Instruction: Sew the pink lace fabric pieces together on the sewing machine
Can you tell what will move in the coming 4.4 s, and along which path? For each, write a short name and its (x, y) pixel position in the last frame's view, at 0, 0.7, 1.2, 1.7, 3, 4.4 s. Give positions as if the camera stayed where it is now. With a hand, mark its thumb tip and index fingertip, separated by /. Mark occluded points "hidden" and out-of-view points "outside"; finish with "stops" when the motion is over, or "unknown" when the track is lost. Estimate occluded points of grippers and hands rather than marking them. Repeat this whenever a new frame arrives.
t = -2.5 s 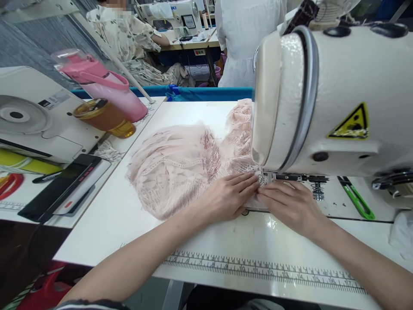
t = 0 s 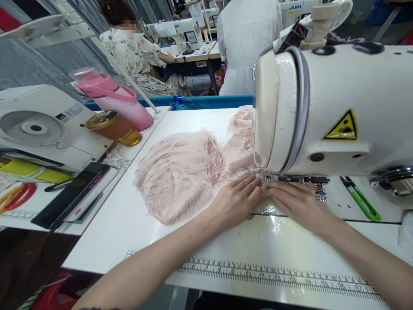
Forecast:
left hand: (256, 197)/(261, 191) (263, 207)/(251, 214) (256, 216)/(267, 187) (256, 217)/(267, 189) (263, 212)/(274, 186) (261, 199)/(265, 189)
right hand: (278, 195)/(269, 195) (270, 216)/(269, 217) (273, 215)/(266, 217) (275, 212)/(267, 218) (282, 198)/(274, 199) unknown

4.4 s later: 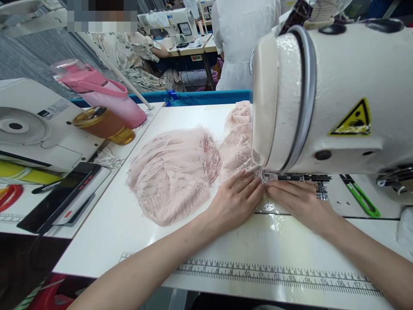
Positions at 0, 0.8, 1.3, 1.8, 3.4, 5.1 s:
pink lace fabric piece: (243, 170) (243, 166) (241, 163) (242, 164) (244, 142) (239, 153)
pink lace fabric piece: (169, 187) (169, 187) (169, 187) (169, 187) (169, 187) (90, 252)
left hand: (260, 198)/(264, 187) (266, 201)/(266, 185) (265, 200)/(265, 183) (266, 202)/(264, 181) (241, 158)/(251, 154) (20, 201)/(77, 203)

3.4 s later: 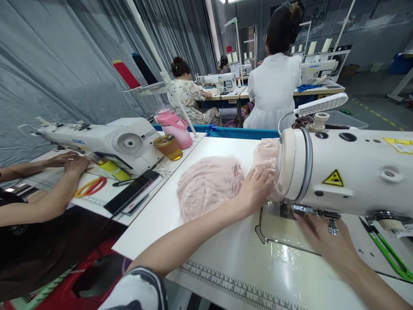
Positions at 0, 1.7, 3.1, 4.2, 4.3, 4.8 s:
pink lace fabric piece: (267, 172) (263, 181) stops
pink lace fabric piece: (205, 193) (172, 226) (270, 250) (270, 246) (270, 245) (268, 243)
left hand: (263, 185)/(273, 183) (172, 188)/(185, 194) (285, 236)/(290, 216) (283, 232)/(287, 212) stops

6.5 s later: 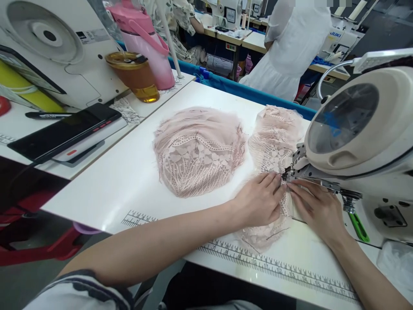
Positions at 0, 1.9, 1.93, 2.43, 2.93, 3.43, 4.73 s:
pink lace fabric piece: (271, 151) (270, 144) (269, 143) (267, 140) (267, 141) (263, 142) (266, 141)
green thread snips: (357, 224) (357, 224) (357, 224) (357, 224) (352, 218) (312, 211) (281, 179)
left hand: (281, 205)/(285, 183) (277, 172)/(278, 167) (277, 172)/(279, 168) (268, 163)/(268, 167) stops
right hand: (295, 194)/(289, 185) (303, 197)/(289, 192) (302, 198)/(289, 192) (287, 209)/(280, 206) (344, 213)/(345, 201) (317, 213)/(308, 192) (283, 190)/(283, 177)

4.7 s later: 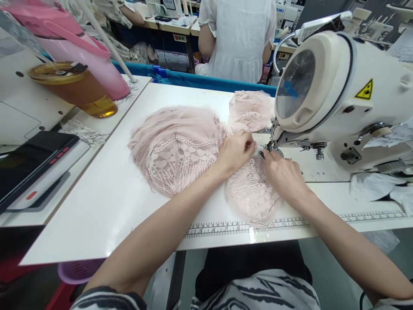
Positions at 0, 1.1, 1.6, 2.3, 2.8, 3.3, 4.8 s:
pink lace fabric piece: (244, 126) (157, 54) (166, 102) stops
pink lace fabric piece: (252, 189) (252, 189) (255, 207) (246, 207) (242, 207) (232, 201) (232, 201)
green thread snips: (266, 155) (307, 186) (311, 171) (313, 168) stops
left hand: (252, 143)/(250, 148) (158, 20)/(153, 32) (275, 208)/(280, 190) (259, 192)/(261, 188) (256, 192)/(258, 189) (267, 156)/(268, 149) (284, 272)/(286, 277)
right hand: (270, 163)/(267, 153) (308, 193)/(305, 173) (310, 170)/(306, 159) (274, 172)/(267, 165) (272, 166)/(276, 172) (335, 201)/(334, 197) (308, 209)/(286, 189)

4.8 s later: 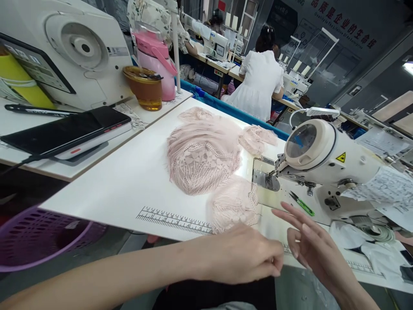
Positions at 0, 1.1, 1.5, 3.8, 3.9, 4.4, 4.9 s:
left hand: (273, 274)/(274, 279) (283, 213)/(277, 225) (374, 134)/(363, 151) (274, 188)/(276, 193) (276, 196)/(278, 202) (280, 195)/(282, 197) (267, 179)/(269, 176)
right hand: (299, 226)/(283, 210) outside (333, 243)/(329, 235) (300, 203)/(296, 207) (288, 203)/(282, 199) (289, 200)/(284, 206) (278, 183)/(277, 188)

